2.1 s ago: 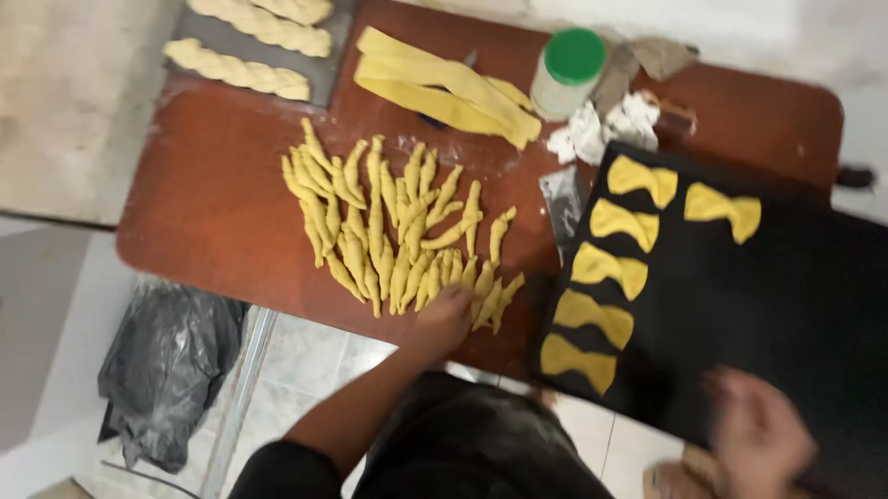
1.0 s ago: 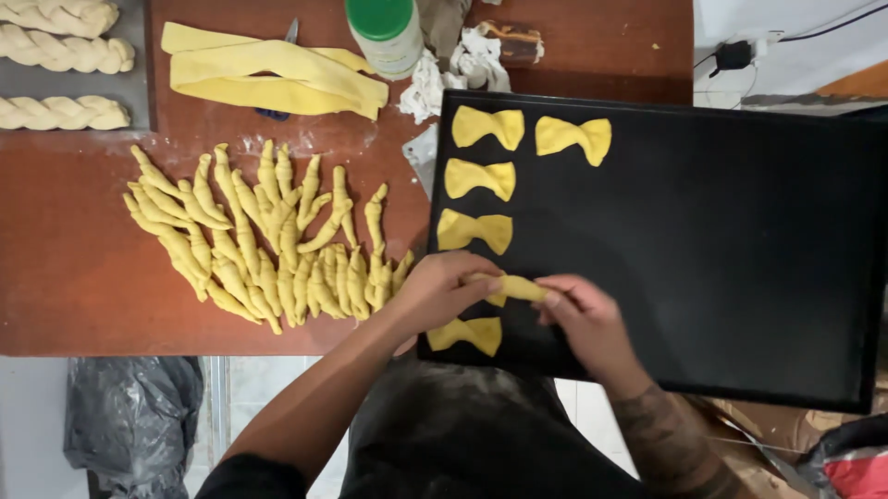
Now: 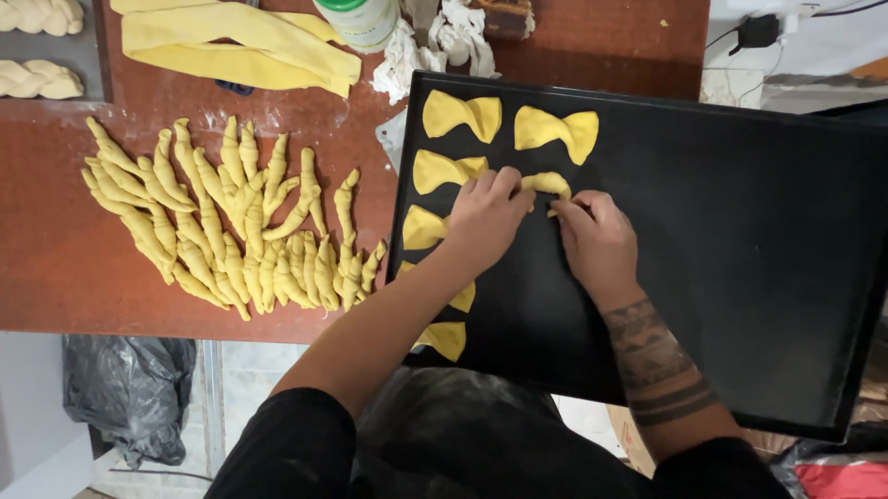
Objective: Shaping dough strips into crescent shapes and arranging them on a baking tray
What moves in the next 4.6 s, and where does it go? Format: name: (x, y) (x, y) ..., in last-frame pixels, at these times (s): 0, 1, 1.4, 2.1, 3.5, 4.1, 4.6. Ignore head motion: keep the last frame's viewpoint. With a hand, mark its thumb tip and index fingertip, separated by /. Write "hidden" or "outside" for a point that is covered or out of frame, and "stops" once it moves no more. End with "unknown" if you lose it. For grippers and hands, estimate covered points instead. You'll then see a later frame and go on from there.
rolled yellow dough strip: (344, 204) (354, 198) (358, 196) (520, 294) (535, 241) stops
left hand: (529, 198)/(521, 199) (349, 192)/(344, 188) (359, 216)/(353, 187) (478, 294)/(496, 281) (513, 285)/(522, 271) (352, 269)/(342, 261) (340, 322)/(342, 277)
right hand: (566, 214)/(558, 202) (534, 260)/(541, 238) (462, 311)/(457, 292) (554, 308)/(549, 317) (539, 296)/(544, 266) (477, 344)/(475, 328) (379, 375)/(387, 334)

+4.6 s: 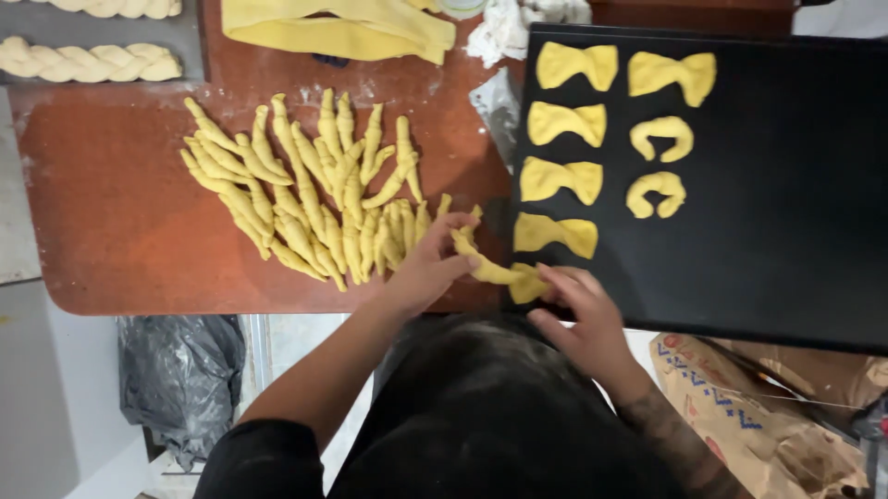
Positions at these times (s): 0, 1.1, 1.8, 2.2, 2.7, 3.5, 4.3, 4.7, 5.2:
rolled yellow dough strip: (486, 269) (652, 231) (651, 236) stops
rolled yellow dough strip: hidden (470, 225) (470, 225) (470, 225) (470, 225) (470, 225) (469, 249) (468, 264) (646, 348)
left hand: (480, 265)/(475, 223) (624, 264)/(632, 247) (653, 252)/(647, 257) (660, 254)/(650, 258) (664, 248)/(656, 255) (383, 233)/(380, 226) (466, 231)/(471, 228) (461, 278)/(459, 259) (641, 347)/(639, 333)
right hand: (533, 310)/(541, 268) (678, 277)/(683, 247) (674, 271)/(670, 255) (669, 267)/(665, 257) (667, 263)/(669, 256) (636, 281)/(633, 269) (556, 325)/(550, 317) (627, 318)/(621, 306) (673, 350)/(668, 335)

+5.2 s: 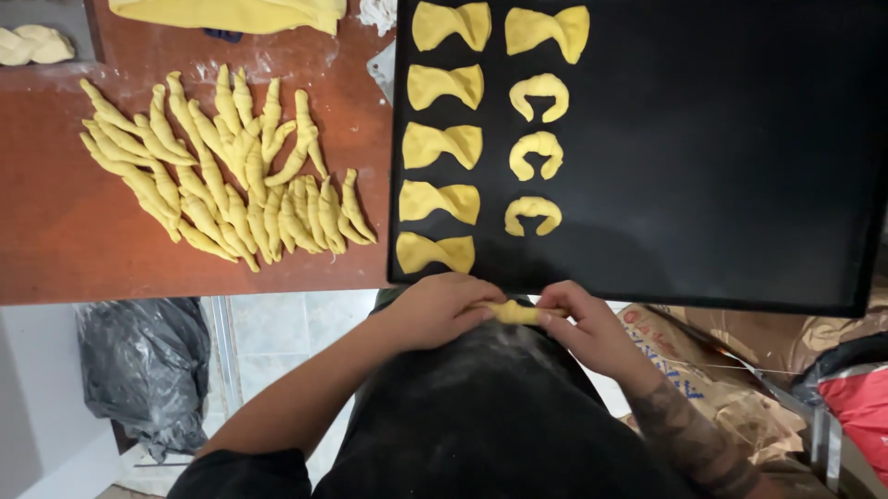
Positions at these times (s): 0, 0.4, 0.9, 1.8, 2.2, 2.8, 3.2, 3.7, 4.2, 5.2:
rolled yellow dough strip: (515, 313) (525, 263) (531, 254) (529, 259) (513, 265) (523, 262) stops
bow-tie dough piece: (436, 252) (436, 252) (436, 252) (436, 252) (436, 252) (440, 260) (496, 218) (650, 30) (667, 26) (654, 28)
left hand: (498, 311)/(504, 299) (490, 287)/(495, 277) (515, 275)/(511, 274) (486, 297)/(495, 276) (373, 234)/(377, 225) (418, 256)/(409, 245) (462, 215)/(473, 189) (611, 26)/(625, 3) outside (403, 199)/(415, 180)
right hand: (542, 315)/(539, 301) (555, 300)/(552, 281) (543, 286)/(545, 271) (542, 298)/(550, 286) (500, 271)/(504, 261) (462, 278)/(470, 254) (522, 232)/(526, 211) (681, 31)/(695, 4) (688, 32)/(710, 9) (482, 205)/(475, 189)

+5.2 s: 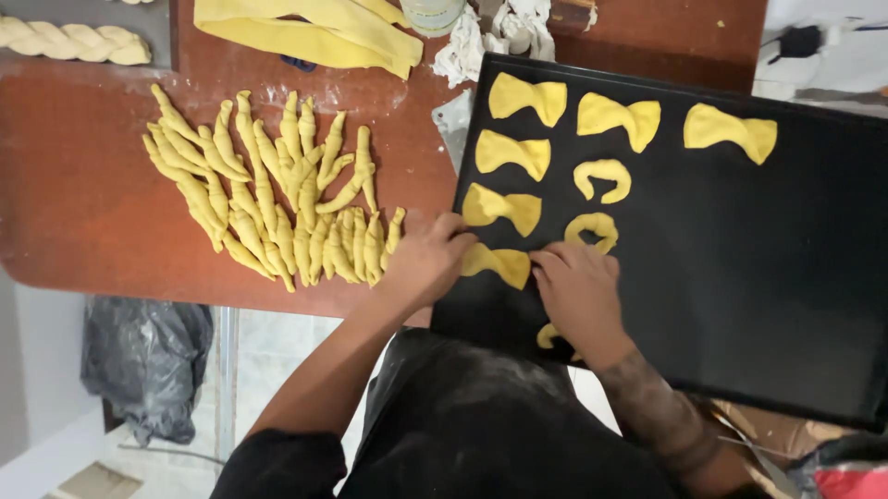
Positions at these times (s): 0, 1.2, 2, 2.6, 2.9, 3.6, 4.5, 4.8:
bow-tie dough piece: (495, 262) (479, 303) stops
bow-tie dough piece: (502, 208) (502, 208) (500, 208) (491, 235) stops
bow-tie dough piece: (512, 152) (512, 152) (512, 152) (512, 152) (512, 152) (511, 154) (511, 170) (507, 170)
left hand: (458, 253)/(473, 237) (457, 292)/(459, 282) (471, 199)/(470, 183) (463, 222)/(470, 215) (468, 218)/(471, 206) (478, 146)/(487, 128) (490, 183)/(494, 151) (482, 188)/(490, 157)
right hand: (536, 273)/(531, 256) (506, 314)/(512, 295) (523, 217)/(533, 205) (516, 246)/(519, 226) (518, 238)/(527, 211) (535, 158)/(545, 151) (533, 185)/(535, 165) (532, 184)/(539, 172)

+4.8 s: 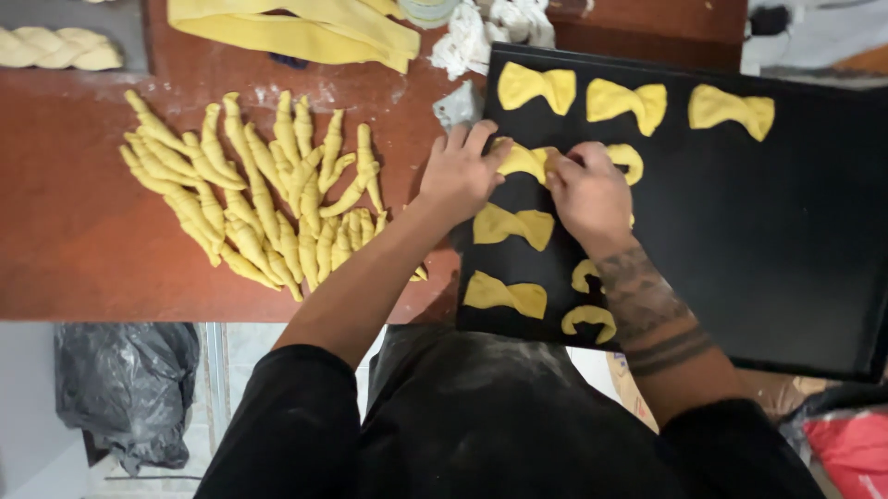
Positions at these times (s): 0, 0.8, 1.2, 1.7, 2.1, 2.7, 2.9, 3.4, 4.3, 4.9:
rolled yellow dough strip: hidden hidden hidden (428, 254) (600, 298) (744, 319) (757, 318) (772, 281) (759, 284) (746, 278)
left hand: (500, 180)/(509, 148) (361, 208)/(347, 192) (397, 223)/(384, 232) (422, 258)/(416, 239) (605, 314)/(597, 287) (757, 325)/(760, 315) (773, 319)/(782, 315) (762, 286)/(765, 285) (721, 286)/(720, 284) (742, 286)/(746, 287)
right hand: (550, 173)/(557, 160) (563, 339)/(561, 314) (541, 341)/(541, 320) (537, 335)/(539, 317) (597, 319)/(588, 298) (720, 320)/(730, 306) (719, 321)/(725, 298) (754, 298)/(736, 277) (776, 294)/(735, 248) (754, 277)/(719, 259)

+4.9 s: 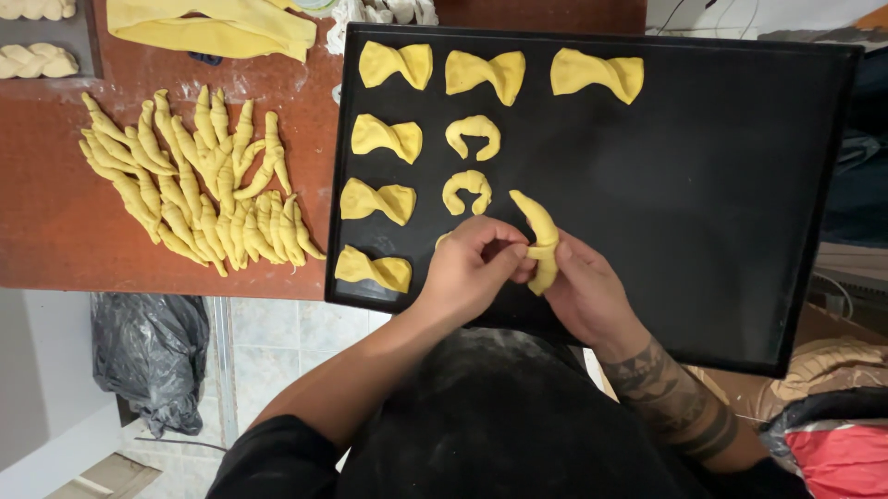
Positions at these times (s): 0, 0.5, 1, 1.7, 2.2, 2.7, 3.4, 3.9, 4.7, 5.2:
rolled yellow dough strip: (542, 241) (538, 235) (536, 243) (522, 276) (538, 233) (563, 141) (560, 132) stops
rolled yellow dough strip: hidden hidden hidden hidden hidden hidden hidden hidden (245, 215) (406, 251)
left hand: (524, 248)/(528, 249) (526, 250)/(527, 241) (536, 257)/(514, 234) (517, 277)/(521, 259) (509, 240)/(513, 234) (521, 166)/(518, 165) (533, 143)/(530, 152) (518, 167)/(513, 157) (267, 231)/(245, 235) (384, 253)/(379, 238)
right hand: (558, 242)/(533, 224) (528, 272)/(527, 211) (569, 252)/(542, 278) (537, 278)/(520, 270) (574, 242)/(580, 227) (588, 187)/(586, 160) (574, 160)/(573, 154) (570, 187)/(558, 171) (449, 276)/(443, 265) (419, 261)/(416, 238)

